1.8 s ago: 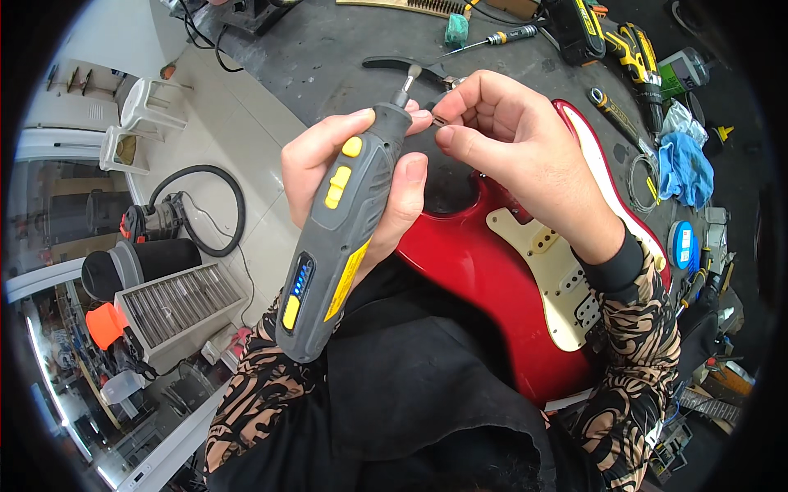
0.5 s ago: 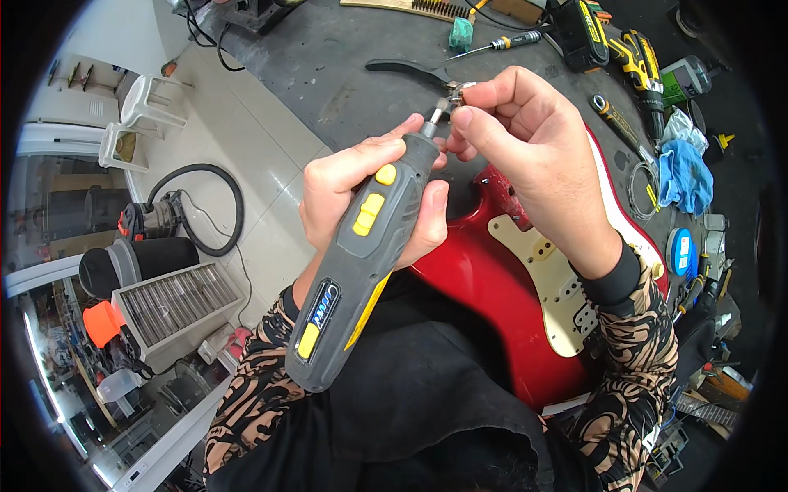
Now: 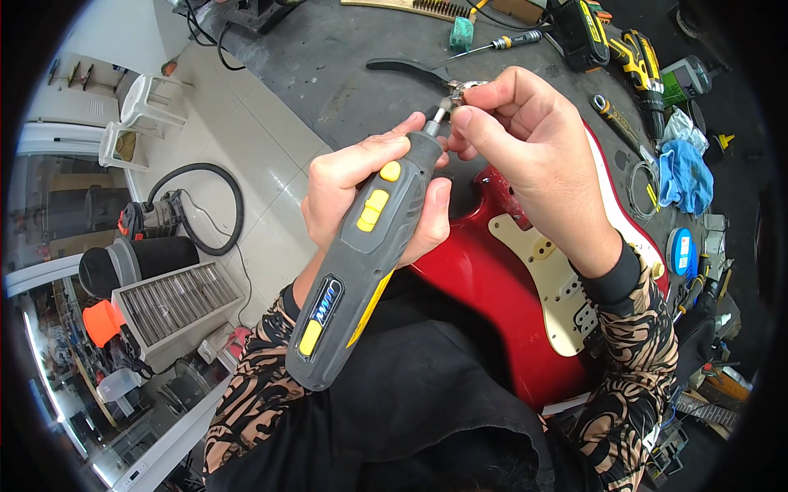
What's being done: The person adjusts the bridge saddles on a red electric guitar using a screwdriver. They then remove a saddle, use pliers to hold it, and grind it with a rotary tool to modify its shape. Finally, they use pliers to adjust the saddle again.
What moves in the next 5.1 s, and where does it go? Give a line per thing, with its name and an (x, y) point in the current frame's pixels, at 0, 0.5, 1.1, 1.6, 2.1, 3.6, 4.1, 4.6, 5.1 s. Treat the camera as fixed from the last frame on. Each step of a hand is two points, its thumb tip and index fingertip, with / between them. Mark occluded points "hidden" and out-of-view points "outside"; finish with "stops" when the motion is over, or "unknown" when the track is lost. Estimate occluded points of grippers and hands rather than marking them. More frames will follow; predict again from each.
gray and yellow rotary tool: (364, 251) (368, 248) (376, 250) (388, 252) (388, 250) (390, 254) (382, 252) (374, 252) (371, 251)
left hand: (448, 178)/(394, 138) (449, 178)/(395, 138) (437, 175)/(397, 140) (450, 177)/(412, 144) (448, 175)/(412, 143) (461, 171)/(419, 144) (455, 174)/(411, 143) (456, 178)/(404, 140) (450, 174)/(400, 136)

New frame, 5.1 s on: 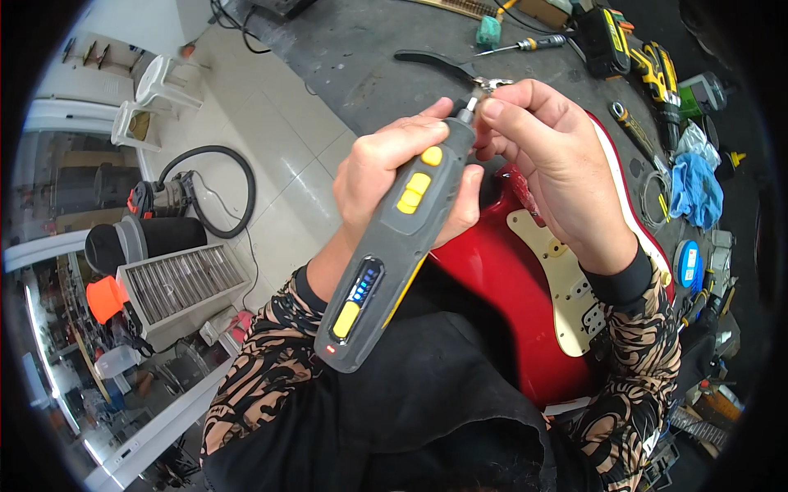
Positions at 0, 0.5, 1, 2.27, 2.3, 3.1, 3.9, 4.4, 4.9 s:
gray and yellow rotary tool: (396, 234) (399, 241) (358, 57) (429, 222) (430, 223) (357, 124) (413, 57) outside (405, 5)
small metal bridge saddle: (484, 97) (486, 99) (495, 84) (510, 83) (512, 83) (502, 103) (546, 70) (664, 228) (663, 275)
left hand: (477, 165)/(434, 123) (478, 157)/(441, 119) (377, 39)/(333, 31) (501, 151)/(474, 110) (501, 153)/(475, 111) (388, 44)/(342, 14) (356, 1)/outside (375, 14)/outside (413, 38)/outside
right hand: (495, 101)/(483, 102) (500, 96)/(489, 100) (514, 86)/(503, 88) (527, 89)/(502, 98) (527, 90)/(502, 98) (507, 110)/(482, 115) (548, 82)/(540, 79) (663, 237)/(669, 232) (656, 290)/(668, 267)

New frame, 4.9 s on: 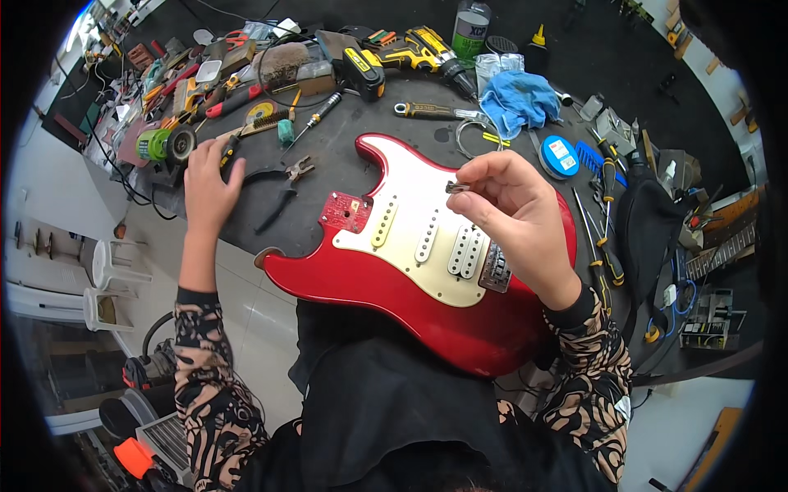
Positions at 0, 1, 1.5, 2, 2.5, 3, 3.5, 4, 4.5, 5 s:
gray and yellow rotary tool: (229, 149) (213, 173) stops
small metal bridge saddle: (457, 187) (450, 229) (440, 250) (439, 252) (437, 252) (436, 251) (452, 253) (451, 271) (454, 256) (471, 222)
black-handled pliers: (286, 181) (344, 264) (394, 288) (394, 289) (396, 289) (395, 290) (405, 285) (404, 294) (404, 280) (404, 253)
left hand: (244, 168)/(229, 142) (319, 297)/(360, 248) (374, 316)/(399, 286) (379, 324)/(395, 280) (375, 319)/(401, 288) (372, 313)/(399, 290) (387, 319)/(406, 279) (386, 325)/(408, 291) (384, 307)/(410, 273) (401, 286)/(415, 241)
right hand: (457, 202)/(460, 177) (460, 246)/(461, 231) (448, 271)/(452, 249) (445, 272)/(450, 254) (442, 270)/(448, 256) (443, 266)/(445, 254) (454, 267)/(458, 252) (452, 280)/(439, 262) (457, 264)/(449, 247) (468, 234)/(475, 208)

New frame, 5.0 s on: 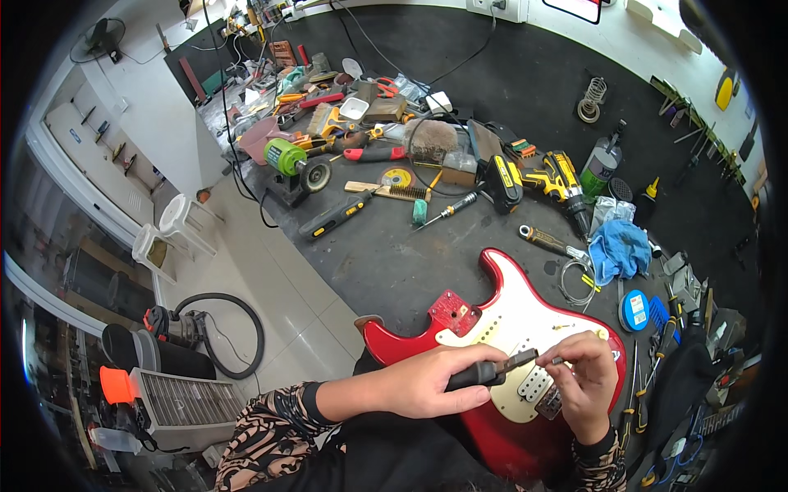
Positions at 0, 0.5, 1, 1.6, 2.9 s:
small metal bridge saddle: (555, 360) (541, 377) (529, 395) stops
black-handled pliers: (496, 368) (489, 388) (482, 399) stops
left hand: (485, 393)/(508, 361) (480, 412)/(503, 384) (475, 420)/(496, 393) (472, 418)/(496, 389) (479, 423)/(490, 393)
right hand: (548, 368)/(563, 352) (535, 384)/(548, 371) (523, 400)/(536, 388) (529, 395)/(535, 389) (542, 398)/(524, 396)

